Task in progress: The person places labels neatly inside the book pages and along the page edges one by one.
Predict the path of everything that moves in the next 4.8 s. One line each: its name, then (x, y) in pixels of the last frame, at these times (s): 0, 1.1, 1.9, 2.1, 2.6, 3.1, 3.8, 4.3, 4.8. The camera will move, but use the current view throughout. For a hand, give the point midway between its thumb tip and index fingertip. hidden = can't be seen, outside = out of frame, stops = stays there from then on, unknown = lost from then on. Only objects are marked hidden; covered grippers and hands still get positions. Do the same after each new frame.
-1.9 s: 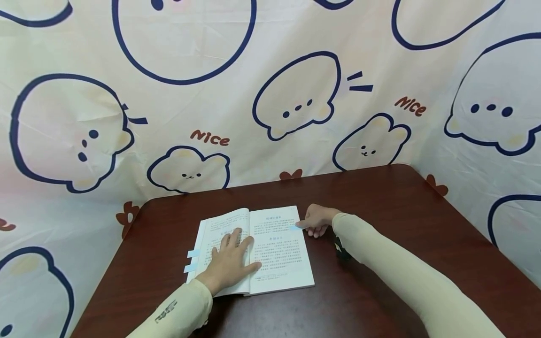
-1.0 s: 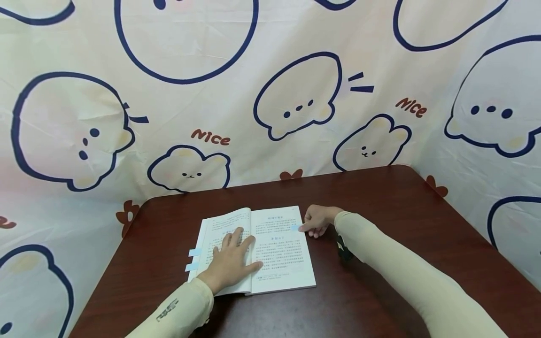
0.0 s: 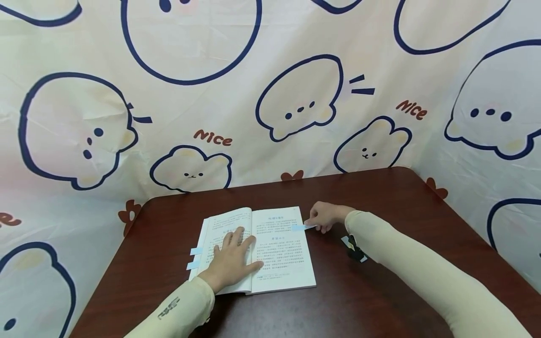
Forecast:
light blue sticky label pad: hidden (353, 249) (354, 249) (353, 248) (355, 248) (355, 247) (356, 248) (356, 248) (362, 257)
right hand: (304, 226) (325, 229) (337, 244) (340, 247) (347, 251) (349, 251) (350, 248) (345, 241) (343, 239)

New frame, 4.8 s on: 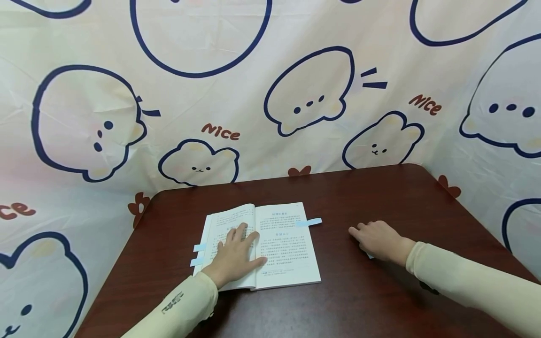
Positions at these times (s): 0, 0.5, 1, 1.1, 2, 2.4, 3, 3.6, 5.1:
light blue sticky label pad: (370, 255) (369, 246) (369, 244) (369, 244) (373, 244) (374, 245) (372, 246) (371, 248) (366, 247)

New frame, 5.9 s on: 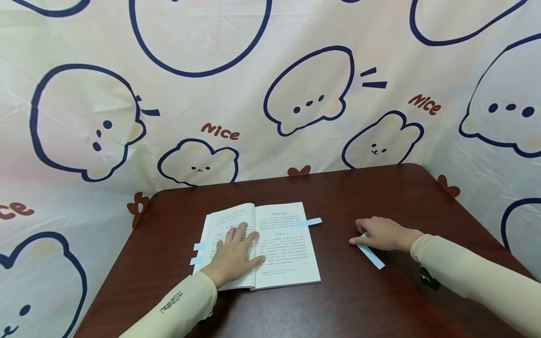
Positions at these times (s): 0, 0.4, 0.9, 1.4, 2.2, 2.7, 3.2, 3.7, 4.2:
light blue sticky label: hidden (365, 236) (364, 229) (365, 226) (362, 218) (355, 217) (361, 224) (361, 214) (361, 215)
right hand: (351, 239) (355, 241) (357, 235) (355, 232) (357, 223) (348, 221) (353, 219) (355, 213) (354, 213)

